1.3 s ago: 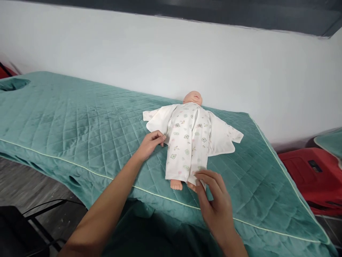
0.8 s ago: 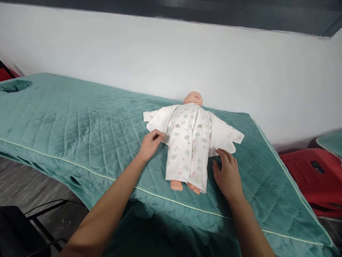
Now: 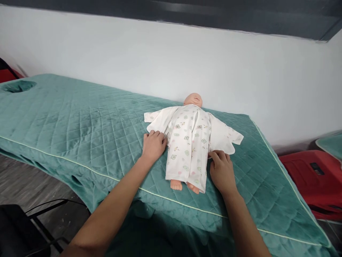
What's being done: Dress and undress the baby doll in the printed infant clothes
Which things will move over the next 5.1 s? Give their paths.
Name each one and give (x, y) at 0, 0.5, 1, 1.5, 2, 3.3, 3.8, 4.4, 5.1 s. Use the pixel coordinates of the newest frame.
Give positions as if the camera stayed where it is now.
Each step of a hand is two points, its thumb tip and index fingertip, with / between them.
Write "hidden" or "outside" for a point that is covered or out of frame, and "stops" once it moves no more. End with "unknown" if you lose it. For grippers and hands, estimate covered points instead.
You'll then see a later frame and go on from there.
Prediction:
white printed baby shirt: (215, 133) (214, 131) (213, 132) (201, 121) (186, 119) (193, 122) (193, 124) stops
left hand: (165, 138)/(163, 142) (162, 134)/(160, 141) (153, 129)/(150, 128) (153, 129)/(152, 132) (184, 127)/(181, 132) (191, 104)/(193, 106) (195, 104)/(196, 106) (193, 105)/(197, 105) (193, 109)/(196, 104)
right hand: (215, 160)/(207, 155) (217, 161)/(209, 158) (225, 148)/(233, 151) (200, 140)/(202, 142) (194, 142)/(193, 141) (200, 105)/(200, 107) (200, 105)/(198, 105) (196, 108)/(196, 109) (194, 109)/(196, 108)

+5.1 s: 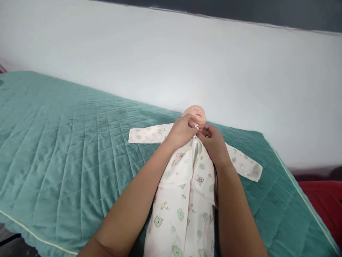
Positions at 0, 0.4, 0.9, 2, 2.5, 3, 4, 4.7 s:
left hand: (194, 130)/(198, 122) (194, 130)/(198, 122) (192, 127)/(197, 125) (195, 125)/(201, 128) (193, 125)/(199, 127) stops
right hand: (195, 131)/(197, 128) (195, 131)/(198, 129) (195, 131)/(198, 128) (205, 127)/(200, 132) (201, 128)/(197, 131) stops

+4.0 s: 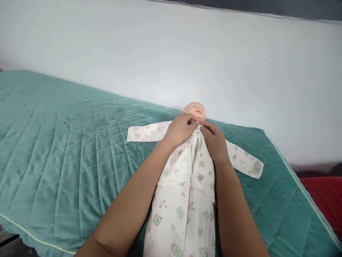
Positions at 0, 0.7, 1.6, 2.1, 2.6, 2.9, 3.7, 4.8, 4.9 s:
left hand: (197, 121)/(198, 124) (197, 123)/(199, 126) (195, 122)/(198, 124) (193, 119)/(195, 124) (193, 139)/(193, 140) (199, 132)/(196, 135) (195, 138)/(195, 139) (196, 139)/(195, 135) (195, 139)/(195, 136)
right hand: (200, 127)/(198, 123) (199, 125)/(200, 127) (200, 125)/(201, 125) (209, 127)/(208, 125) (200, 140)/(202, 144) (203, 138)/(202, 140) (194, 141)/(197, 138) (191, 146)/(197, 139) (191, 145)/(197, 139)

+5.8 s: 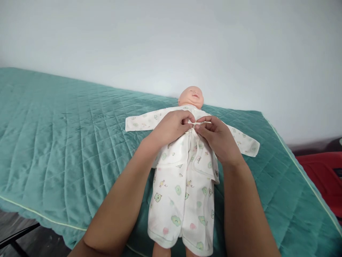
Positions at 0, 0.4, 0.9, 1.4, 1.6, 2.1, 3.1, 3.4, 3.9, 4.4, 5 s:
left hand: (191, 124)/(194, 126) (190, 129)/(194, 125) (190, 127)/(194, 123) (192, 124)/(193, 124) (191, 122)/(193, 123) (194, 131)/(192, 132) (186, 142)/(186, 142) (189, 141)/(185, 141) (197, 137)/(192, 139) (193, 136)/(191, 138) (188, 138)/(190, 136)
right hand: (194, 125)/(197, 123) (198, 124)/(198, 124) (198, 123)/(199, 124) (198, 124)/(199, 124) (196, 124)/(198, 124) (197, 122)/(201, 129) (191, 144)/(199, 146) (197, 141)/(199, 146) (194, 135)/(198, 142) (194, 131)/(195, 140) (194, 131)/(196, 138)

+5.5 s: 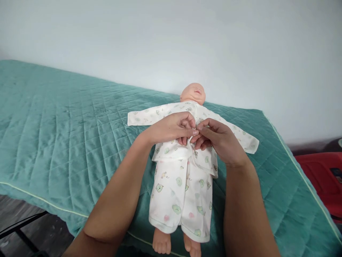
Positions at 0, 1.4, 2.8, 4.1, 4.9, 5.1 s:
left hand: (200, 133)/(195, 130) (191, 116)/(188, 123) (192, 114)/(195, 114) (185, 112)/(195, 113) stops
right hand: (197, 125)/(199, 131) (212, 115)/(212, 118) (200, 120)/(196, 118) (203, 120)/(199, 116) (202, 118)/(197, 120) (202, 119)/(196, 123)

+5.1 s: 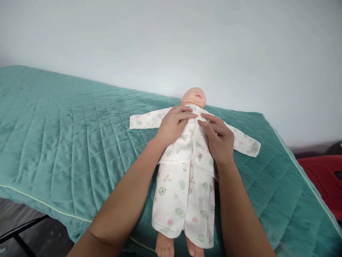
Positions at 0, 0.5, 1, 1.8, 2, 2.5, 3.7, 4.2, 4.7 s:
white printed baby pants: (184, 201) (184, 201) (184, 201) (184, 201) (184, 201) (184, 201) (184, 201) (184, 201) (184, 193)
left hand: (186, 117)/(198, 118) (186, 118)/(199, 117) (185, 118)/(199, 117) (159, 119)/(159, 110) (140, 127)/(135, 114) (136, 123)/(136, 117) (131, 121)/(131, 113) (123, 125)/(123, 119) (153, 226)/(157, 214)
right hand: (203, 122)/(198, 126) (206, 121)/(199, 122) (213, 120)/(204, 123) (216, 127)/(217, 119) (235, 141)/(240, 132) (243, 151)/(247, 144) (251, 146)/(253, 141) (221, 187)/(225, 169) (179, 232)/(177, 228)

